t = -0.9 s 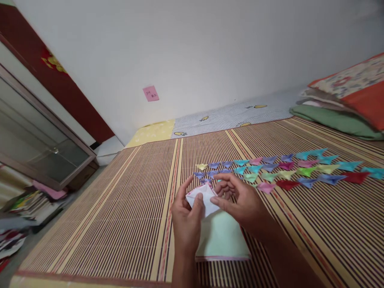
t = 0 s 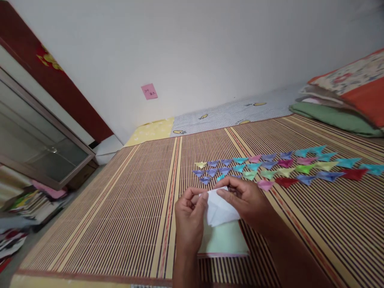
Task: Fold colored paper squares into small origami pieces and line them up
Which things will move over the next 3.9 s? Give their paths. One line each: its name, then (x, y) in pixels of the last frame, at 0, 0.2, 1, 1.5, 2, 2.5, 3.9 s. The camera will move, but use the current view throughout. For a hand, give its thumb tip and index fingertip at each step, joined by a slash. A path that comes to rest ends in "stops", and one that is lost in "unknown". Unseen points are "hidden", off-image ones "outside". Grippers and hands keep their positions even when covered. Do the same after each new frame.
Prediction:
pink and white origami paper: (220, 208) (220, 211) (222, 206) (211, 185) (207, 189) (208, 181) (208, 184)
left hand: (212, 193)/(208, 198) (217, 196)/(208, 204) (208, 191)/(206, 193) (210, 188)/(206, 191) (203, 188)/(201, 192) (203, 188)/(201, 185) (201, 187)/(200, 192)
right hand: (216, 191)/(216, 193) (215, 195)/(213, 187) (217, 195)/(218, 198) (218, 185)/(221, 186) (215, 193)/(213, 192) (213, 185)/(213, 190) (214, 185)/(220, 190)

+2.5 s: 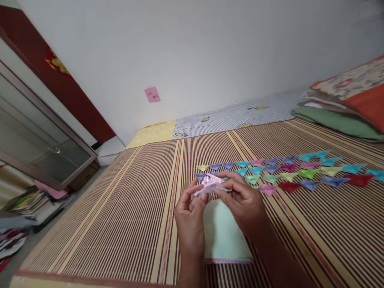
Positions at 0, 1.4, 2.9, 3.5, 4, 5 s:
pink and white origami paper: (211, 185) (210, 188) (212, 202) (212, 202) (214, 202) (220, 202)
left hand: (206, 192)/(204, 188) (204, 190)/(203, 195) (214, 195)/(213, 205) (213, 195)/(210, 203) (212, 195)/(211, 205) (216, 196)/(223, 208)

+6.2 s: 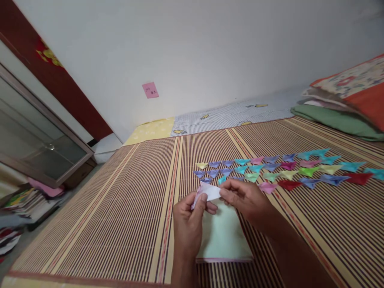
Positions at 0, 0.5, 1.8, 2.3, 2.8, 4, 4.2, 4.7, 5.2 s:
pink and white origami paper: (208, 193) (213, 193) (220, 199) (218, 200) (218, 199) (208, 191) (204, 189) (211, 193) (210, 194)
left hand: (206, 193)/(214, 207) (210, 192)/(218, 208) (215, 198)/(226, 214) (210, 193)/(214, 206) (217, 197)/(215, 215) (203, 195)/(211, 203) (199, 195)/(204, 189) (204, 198)/(207, 181) (200, 197)/(206, 182)
right hand: (218, 190)/(218, 195) (216, 195)/(224, 204) (219, 188)/(224, 199) (219, 188)/(223, 197) (219, 186)/(222, 197) (214, 186)/(218, 178) (211, 194)/(211, 185) (222, 189)/(215, 190) (216, 189)/(212, 187)

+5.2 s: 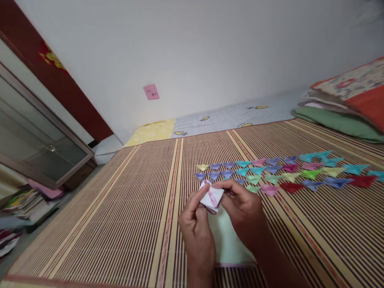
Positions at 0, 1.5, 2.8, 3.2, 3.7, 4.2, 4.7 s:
pink and white origami paper: (212, 197) (210, 202) (207, 197) (206, 198) (214, 204) (220, 214) (223, 202)
left hand: (202, 200)/(208, 185) (209, 197)/(211, 204) (207, 194)/(210, 202) (207, 193)/(210, 200) (216, 198)/(217, 212) (226, 206)/(224, 221) (234, 206)/(238, 215)
right hand: (218, 192)/(214, 190) (217, 200)/(221, 208) (213, 199)/(222, 208) (213, 202)/(223, 211) (221, 194)/(225, 203) (218, 196)/(222, 206) (224, 185)/(228, 196)

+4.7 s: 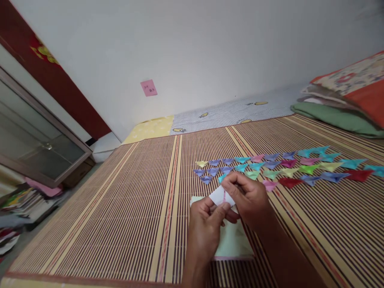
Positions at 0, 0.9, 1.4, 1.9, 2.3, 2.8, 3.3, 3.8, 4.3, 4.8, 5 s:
pink and white origami paper: (221, 198) (219, 198) (213, 196) (210, 196) (208, 194) (205, 193) (205, 192) (206, 192) (211, 198) (216, 203) (219, 204)
left hand: (233, 201)/(237, 210) (219, 207)/(221, 195) (207, 197)/(213, 190) (204, 192)/(206, 187) (203, 191)/(204, 187) (201, 191)/(198, 184) (202, 193)/(202, 193) (203, 193)/(203, 191) (208, 199)/(211, 195) (215, 202)/(219, 198) (217, 202)/(224, 200)
right hand: (223, 180)/(227, 192) (219, 179)/(218, 183) (217, 196)/(214, 191) (215, 189)/(216, 194) (213, 189)/(212, 192) (211, 190)/(208, 189) (214, 188)/(214, 191) (217, 187)/(211, 188) (217, 190)/(216, 192) stops

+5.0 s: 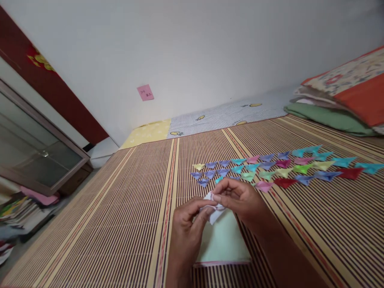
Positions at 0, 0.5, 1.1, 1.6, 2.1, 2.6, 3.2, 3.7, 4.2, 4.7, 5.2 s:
pink and white origami paper: (215, 207) (212, 210) (211, 207) (210, 210) (213, 208) (214, 211) (205, 205) (208, 204) (212, 213) (204, 189) (202, 196)
left hand: (212, 206)/(219, 204) (210, 204)/(215, 211) (209, 200)/(203, 199) (212, 202)/(210, 207) (217, 208)/(214, 205) (214, 203)/(214, 219) (205, 198)/(206, 212) (205, 196)/(207, 210) (206, 199)/(206, 212) (200, 194)/(200, 200) (200, 197)/(200, 196)
right hand: (213, 196)/(213, 195) (215, 199)/(211, 200) (212, 197)/(213, 201) (212, 197)/(213, 201) (213, 195)/(209, 194) (212, 200)/(208, 200) (212, 195)/(214, 205) (210, 199)/(214, 207) (210, 199)/(218, 210) (208, 193)/(212, 198) (210, 194)/(209, 200)

